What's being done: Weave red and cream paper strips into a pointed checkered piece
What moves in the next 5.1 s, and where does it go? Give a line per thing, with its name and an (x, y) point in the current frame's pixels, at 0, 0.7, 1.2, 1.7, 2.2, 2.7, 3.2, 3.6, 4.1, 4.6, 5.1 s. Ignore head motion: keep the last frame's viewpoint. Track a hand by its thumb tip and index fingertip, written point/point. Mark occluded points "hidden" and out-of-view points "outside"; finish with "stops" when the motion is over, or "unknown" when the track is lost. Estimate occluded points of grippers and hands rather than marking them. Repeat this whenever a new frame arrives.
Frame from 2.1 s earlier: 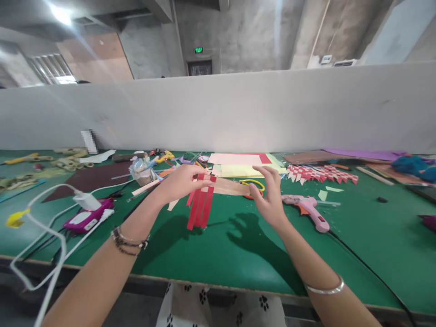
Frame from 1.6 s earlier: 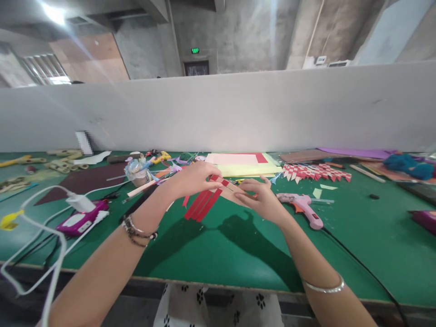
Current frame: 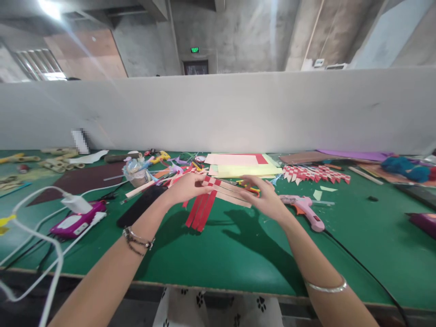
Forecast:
red and cream woven paper piece: (211, 187) (193, 181) (200, 185) (191, 182) (192, 182) (194, 184) (195, 185) (197, 186) stops
scissors with red and yellow handles: (248, 189) (248, 189) (227, 182) (224, 172) (214, 201) (218, 202) (220, 201) (219, 201) (218, 204) stops
left hand: (213, 189)/(207, 193) (196, 180)/(194, 183) (204, 186)/(203, 188) (194, 180)/(195, 186) (193, 178)/(194, 185) (195, 180)/(194, 182) (197, 180)/(198, 179) (198, 181)/(199, 181) stops
right hand: (241, 191)/(240, 181) (238, 185)/(238, 181) (232, 182)/(236, 179) (234, 175)/(243, 184) (222, 211)/(231, 211) (225, 211)/(236, 213) (227, 211)/(239, 212) (223, 212)/(237, 213) (225, 213)/(236, 217) (230, 213)/(237, 218) (231, 213)/(237, 219)

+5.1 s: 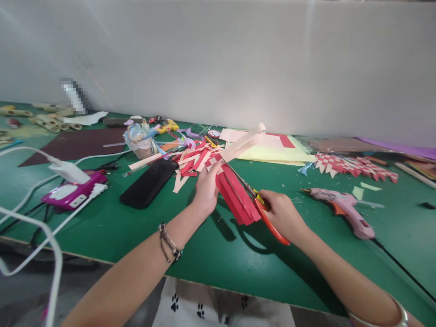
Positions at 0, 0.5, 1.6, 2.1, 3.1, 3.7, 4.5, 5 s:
red and cream woven paper piece: (221, 166) (219, 167) (198, 159) (196, 154) (215, 155) stops
scissors with red and yellow handles: (256, 198) (255, 197) (276, 178) (264, 187) (257, 191) stops
left hand: (221, 161)/(223, 159) (221, 162)/(221, 161) (202, 152)/(200, 152) (202, 153)/(196, 155) (216, 158)/(215, 155) (222, 159)/(218, 158) stops
right hand: (256, 203)/(265, 211) (257, 203)/(266, 210) (266, 185)/(277, 195) (256, 195)/(269, 201) (252, 198)/(259, 196) (250, 199)/(260, 199) (249, 201)/(265, 205) (248, 203)/(268, 207)

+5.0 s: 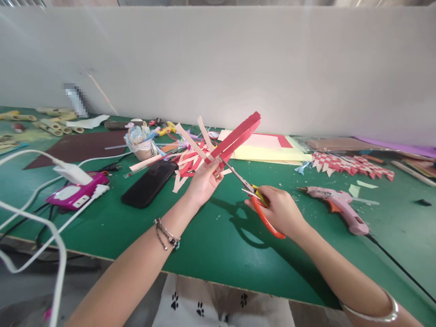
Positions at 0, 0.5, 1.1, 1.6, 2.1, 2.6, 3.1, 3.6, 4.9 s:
red and cream woven paper piece: (214, 157) (215, 158) (214, 157) (204, 156) (186, 143) (180, 157) (192, 172) (194, 177) (214, 167)
scissors with red and yellow handles: (253, 192) (253, 193) (253, 191) (261, 182) (262, 182) (253, 194) (251, 194) (251, 193) (257, 180)
left hand: (221, 159)/(217, 159) (220, 159)/(217, 159) (221, 159)/(216, 160) (211, 153)/(207, 155) (191, 142)/(186, 139) (182, 145)/(174, 156) (200, 149)/(190, 161) (201, 151)/(191, 166) (217, 163)/(217, 159)
right hand: (245, 201)/(265, 205) (245, 201)/(264, 208) (245, 201)/(263, 205) (252, 190)/(268, 199) (256, 187)/(269, 197) (254, 200)/(262, 199) (253, 199)/(260, 196) (254, 199)/(260, 196) (259, 181)/(266, 176)

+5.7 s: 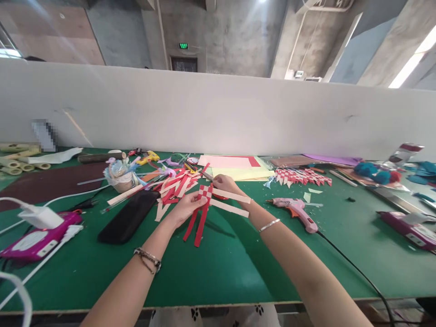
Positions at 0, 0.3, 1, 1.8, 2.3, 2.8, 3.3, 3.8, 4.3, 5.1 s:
red and cream woven paper piece: (206, 194) (209, 194) (208, 196) (214, 207) (227, 184) (211, 189) (202, 185) (194, 180) (188, 177) (191, 179)
scissors with red and yellow handles: (214, 181) (219, 184) (219, 184) (219, 184) (219, 184) (219, 184) (216, 185) (219, 181) (225, 180) (238, 212)
left hand: (210, 199)/(209, 198) (213, 200)/(213, 197) (207, 195)/(207, 193) (218, 213)/(217, 214) (183, 181)/(187, 182) (210, 193)/(211, 197) (202, 187)/(202, 192) (195, 184)/(199, 194) (186, 181)/(192, 192) (188, 180)/(189, 198)
right hand: (210, 182)/(211, 184) (212, 190)/(204, 196) (218, 204)/(214, 202) (221, 211)/(220, 218) (228, 192)/(226, 196) (213, 194)/(209, 203) (217, 191)/(219, 187) (218, 184)/(225, 182) (220, 191)/(230, 176) (234, 219)/(249, 221)

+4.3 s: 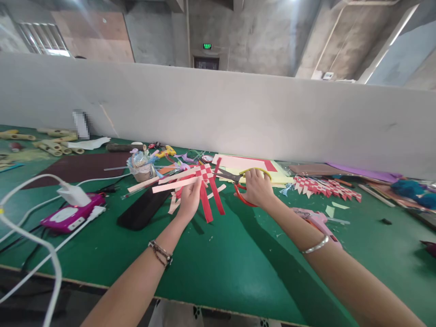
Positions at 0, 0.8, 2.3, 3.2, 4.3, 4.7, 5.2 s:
red and cream woven paper piece: (204, 174) (208, 176) (212, 179) (210, 177) (215, 178) stops
scissors with red and yellow handles: (240, 181) (253, 215) (253, 221) (256, 216) (249, 222) stops
left hand: (202, 177)/(206, 189) (205, 176)/(204, 195) (210, 180)/(214, 196) (206, 178)/(204, 191) (213, 181)/(210, 192) stops
right hand: (234, 191)/(245, 177) (248, 223)/(263, 227) (247, 229)/(265, 234) (252, 228)/(267, 229) (243, 236)/(262, 236) stops

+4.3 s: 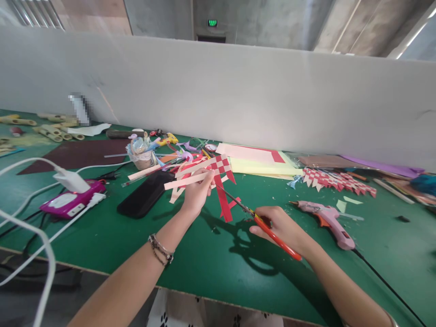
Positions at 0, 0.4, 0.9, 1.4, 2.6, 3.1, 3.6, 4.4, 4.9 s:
red and cream woven paper piece: (218, 167) (218, 168) (217, 167) (213, 164) (249, 205) (232, 184) (218, 174) (221, 170) (222, 170)
scissors with red and yellow handles: (254, 215) (255, 216) (253, 214) (257, 210) (276, 197) (258, 208) (270, 197) (262, 210) (262, 211)
left hand: (216, 170)/(212, 182) (215, 171)/(211, 181) (216, 170)/(211, 181) (208, 167)/(205, 178) (243, 204)/(241, 207) (229, 184)/(226, 190) (217, 175)/(211, 177) (217, 169)/(216, 176) (217, 170)/(216, 178)
right hand: (246, 229)/(267, 229) (247, 229)/(268, 229) (248, 228)/(270, 228) (250, 221)/(270, 223) (251, 209)/(251, 206) (273, 200)/(261, 234) (270, 200)/(268, 217) (255, 219)/(271, 223) (254, 219)/(273, 224)

